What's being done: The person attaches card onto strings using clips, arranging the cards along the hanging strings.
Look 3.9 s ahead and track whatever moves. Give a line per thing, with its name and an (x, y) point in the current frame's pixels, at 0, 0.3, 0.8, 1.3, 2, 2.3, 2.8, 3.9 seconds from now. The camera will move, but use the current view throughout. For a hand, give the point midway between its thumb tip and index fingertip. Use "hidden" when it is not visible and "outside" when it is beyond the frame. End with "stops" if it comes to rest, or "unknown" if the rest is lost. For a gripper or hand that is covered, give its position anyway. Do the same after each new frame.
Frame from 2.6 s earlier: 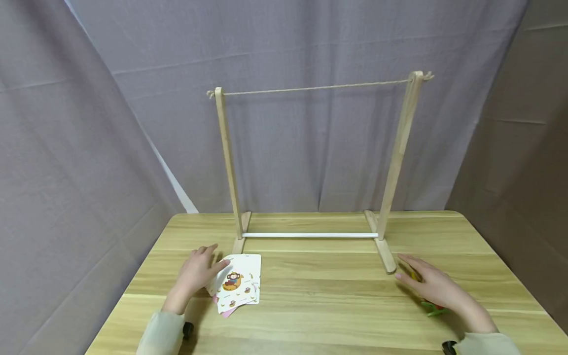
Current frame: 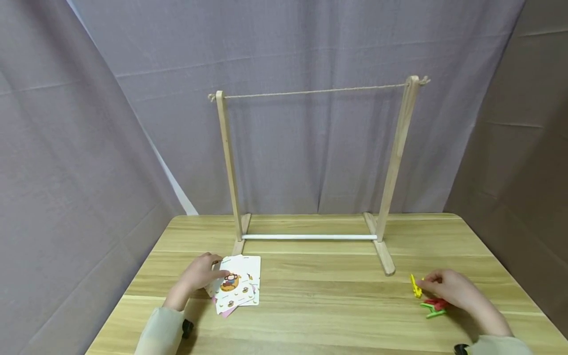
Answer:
white monkey card: (231, 283) (230, 283) (230, 282) (228, 273) (227, 262) (226, 259) (227, 254) hidden
pink card: (227, 313) (227, 313) (227, 313) (227, 305) (224, 299) (223, 296) (223, 291) (224, 283)
left hand: (237, 266) (237, 266) (237, 265) (233, 254) (233, 242) (234, 239) (237, 234) unknown

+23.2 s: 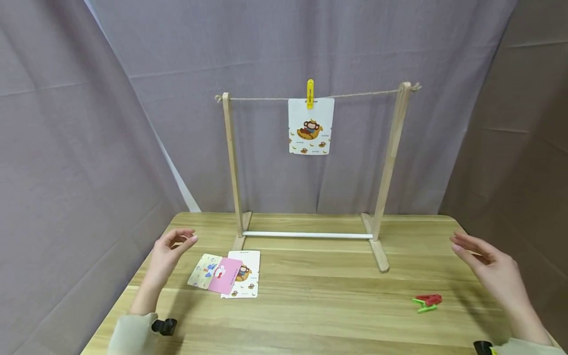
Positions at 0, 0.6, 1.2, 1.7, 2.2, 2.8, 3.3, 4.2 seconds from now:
left hand: (207, 234) (213, 246) (215, 254) (219, 258) (226, 255) (229, 259) (229, 260) unknown
right hand: (462, 239) (455, 250) (448, 259) (443, 264) (438, 267) (438, 268) (437, 269) (433, 272)

